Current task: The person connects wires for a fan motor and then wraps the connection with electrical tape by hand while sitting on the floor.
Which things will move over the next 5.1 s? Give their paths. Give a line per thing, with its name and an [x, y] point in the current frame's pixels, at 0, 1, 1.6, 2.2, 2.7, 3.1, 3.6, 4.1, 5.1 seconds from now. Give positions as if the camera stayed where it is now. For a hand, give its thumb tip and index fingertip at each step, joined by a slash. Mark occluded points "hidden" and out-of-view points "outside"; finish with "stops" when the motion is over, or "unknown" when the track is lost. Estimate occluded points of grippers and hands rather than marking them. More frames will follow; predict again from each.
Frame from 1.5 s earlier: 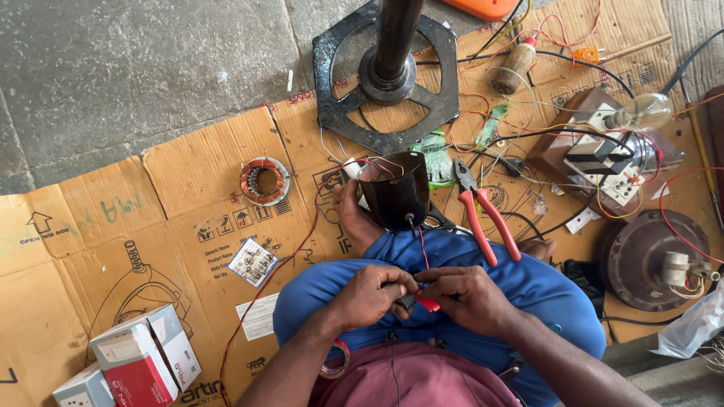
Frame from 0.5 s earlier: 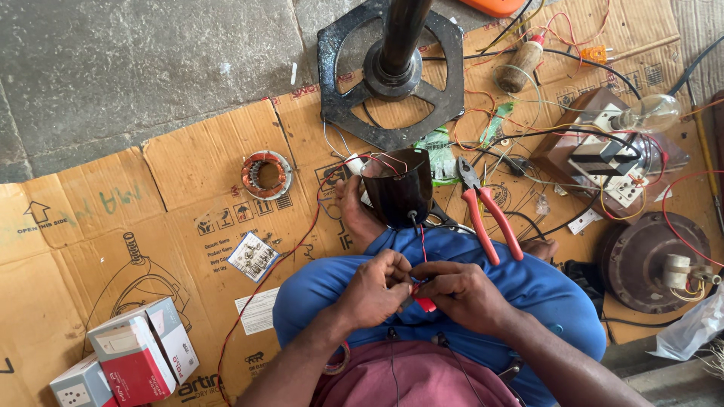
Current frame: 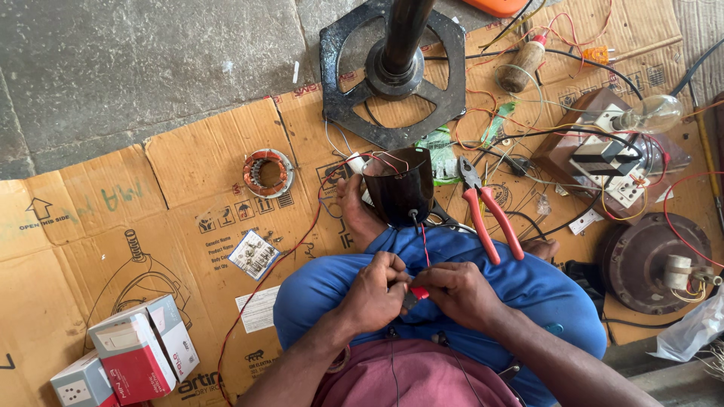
small black switch with red-taped leads: [408, 298] [400, 275] [400, 279] [399, 280] [394, 281] [408, 275] [420, 273] [418, 272] [414, 276]
left hand: [404, 285]/[401, 268] [407, 281]/[388, 262] [407, 283]/[392, 269] [408, 285]/[395, 271] [408, 286]/[395, 269] [408, 285]/[417, 265] [415, 266]/[417, 266] [413, 260]/[414, 258] [417, 259]/[420, 261]
right hand: [424, 289]/[415, 282] [412, 270]/[422, 243] [412, 272]/[422, 245] [419, 279]/[419, 275] [421, 279]/[425, 280] [440, 280]/[434, 267] [437, 274]/[439, 268] [440, 269]/[436, 266] [432, 276]/[432, 270]

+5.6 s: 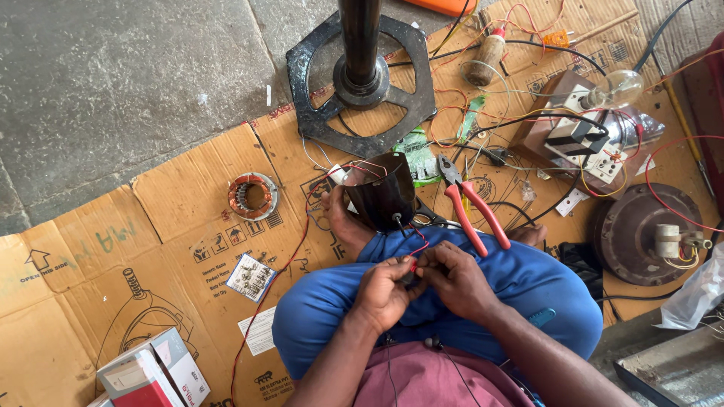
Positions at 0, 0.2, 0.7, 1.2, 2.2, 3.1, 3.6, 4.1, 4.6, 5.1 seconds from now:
left hand: [406, 261]/[408, 260] [404, 262]/[406, 259] [408, 266]/[413, 265] [409, 263]/[414, 268] [414, 278]/[411, 261] [415, 287]/[404, 261] [408, 282]/[398, 266] [403, 283]/[399, 274] stops
right hand: [420, 273]/[423, 268] [423, 264]/[420, 260] [422, 263]/[420, 270] [423, 265]/[425, 265] [424, 280]/[422, 283] [428, 283]/[415, 271] [415, 276]/[424, 264] [412, 271]/[422, 265] [410, 274]/[407, 269] [415, 274]/[416, 280]

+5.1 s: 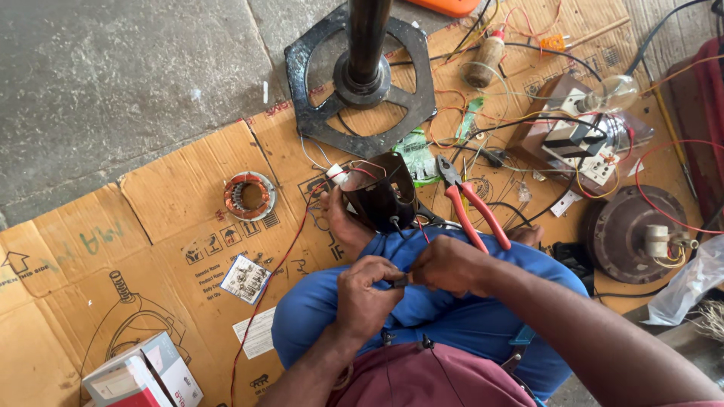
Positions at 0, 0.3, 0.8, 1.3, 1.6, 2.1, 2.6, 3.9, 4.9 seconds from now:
small black switch with red-taped leads: [399, 280] [398, 275] [398, 263] [402, 264] [402, 265] [407, 272] [409, 276] [419, 271] [423, 261]
left hand: [401, 283]/[397, 274] [403, 279]/[398, 267] [407, 276]/[414, 264] [409, 276]/[415, 270] [408, 277]/[415, 271] [414, 287]/[413, 268] [412, 281]/[407, 269] [419, 281]/[421, 259] [421, 274]/[423, 257]
right hand: [415, 275]/[416, 282] [411, 267]/[414, 273] [420, 279]/[404, 264] [422, 278]/[410, 268] [422, 275]/[416, 269] [423, 268]/[419, 267] [417, 263]/[419, 268] [441, 282]/[437, 272] [436, 272]/[435, 262]

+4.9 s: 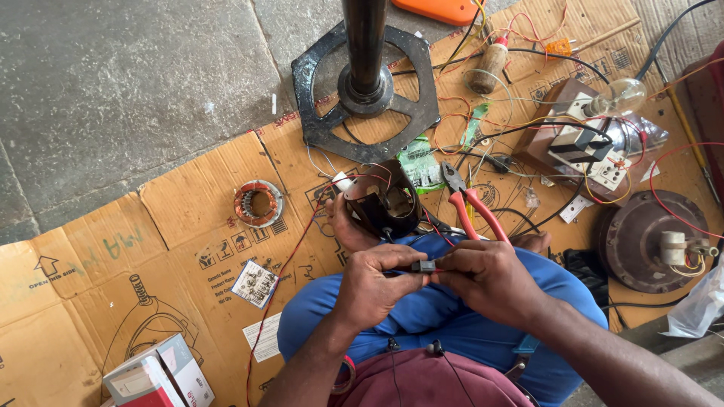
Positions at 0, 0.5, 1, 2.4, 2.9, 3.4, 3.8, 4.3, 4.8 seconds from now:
small black switch with red-taped leads: [425, 267] [423, 276] [418, 278] [410, 293] [422, 305] [429, 309] [431, 310] [423, 306] [419, 303]
left hand: [424, 280]/[426, 263] [421, 278]/[426, 269] [426, 298]/[421, 265] [390, 273]/[409, 289] [428, 316]/[425, 296] [435, 324]/[428, 300] [439, 324]/[430, 298] [438, 325]/[421, 292] [400, 289]/[419, 298]
right hand: [439, 278]/[438, 268] [438, 279]/[437, 275] [440, 281]/[434, 272] [432, 297]/[421, 288] [436, 288]/[429, 285] [444, 294]/[435, 289] [444, 290]/[435, 284] [449, 306]/[437, 285] [445, 302]/[432, 279]

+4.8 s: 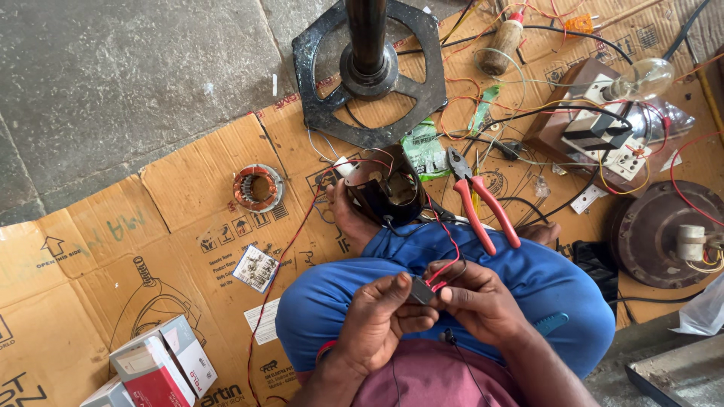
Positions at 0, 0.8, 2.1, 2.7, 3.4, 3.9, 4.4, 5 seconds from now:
small black switch with red-taped leads: [420, 292] [415, 285] [415, 273] [432, 278] [435, 273] [498, 277] [578, 271] [447, 219]
glossy black fan motor housing: [384, 185] [384, 185] [384, 185] [384, 185] [384, 185] [386, 176] [407, 197] [398, 258]
left hand: [401, 278]/[420, 287] [401, 271]/[417, 276] [416, 278]/[417, 264] [438, 290]/[437, 272] [444, 291]/[439, 274] [442, 156]/[398, 147] [404, 218]/[393, 197] [390, 292]/[387, 259]
right hand: [447, 292]/[435, 269] [435, 286]/[427, 278] [445, 262]/[436, 256] [444, 268]/[440, 266] [454, 264]/[444, 256] [488, 288]/[487, 250] [586, 286]/[566, 255] [450, 212]/[440, 204]

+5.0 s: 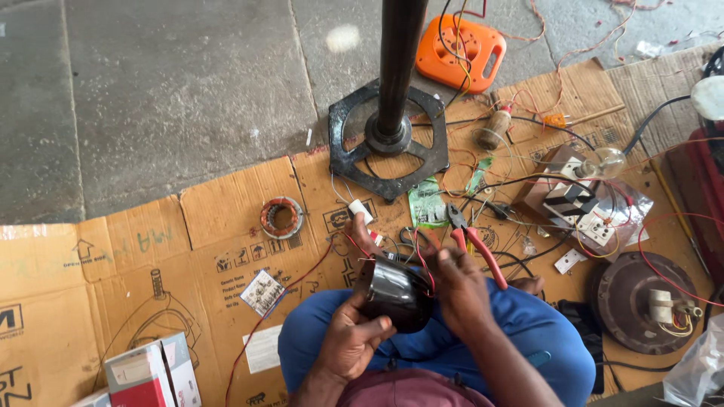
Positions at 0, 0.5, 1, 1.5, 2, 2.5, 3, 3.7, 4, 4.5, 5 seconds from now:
small black switch with red-taped leads: [441, 260] [434, 266] [438, 275] [445, 289] [451, 273] [428, 274] [424, 276] [429, 278] stops
long twisted red wire: [322, 260] [322, 260] [322, 260] [322, 260] [311, 230] [256, 252] [320, 219] stops
left hand: [387, 324]/[386, 293] [377, 273]/[399, 277] [384, 262]/[394, 268] [355, 236]/[367, 245] [336, 231]/[345, 234] [257, 253]/[264, 257] [331, 254]/[294, 239] [396, 271]/[377, 244] stops
right hand: [444, 253]/[436, 247] [446, 258]/[440, 256] [438, 271]/[433, 261] [445, 290]/[437, 282] [451, 275]/[443, 267] [434, 283]/[432, 261] [433, 287]/[429, 267] [436, 297]/[425, 266] [434, 293]/[424, 273] [439, 287]/[435, 275] [433, 294]/[434, 270]

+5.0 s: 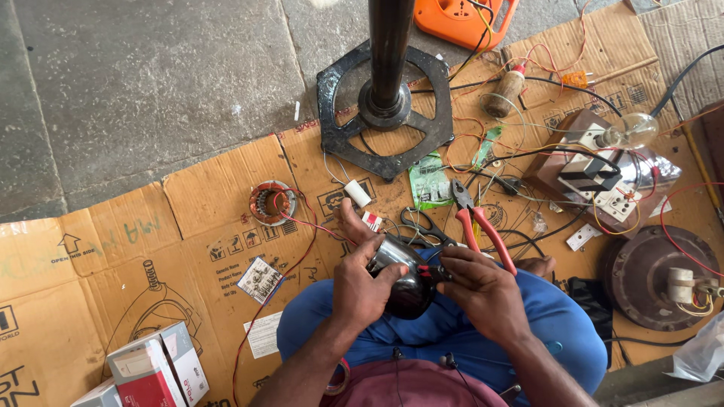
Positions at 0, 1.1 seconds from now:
small black switch with red-taped leads: [439, 274] [423, 272]
right hand: [442, 288]/[443, 261] [427, 278]/[428, 261]

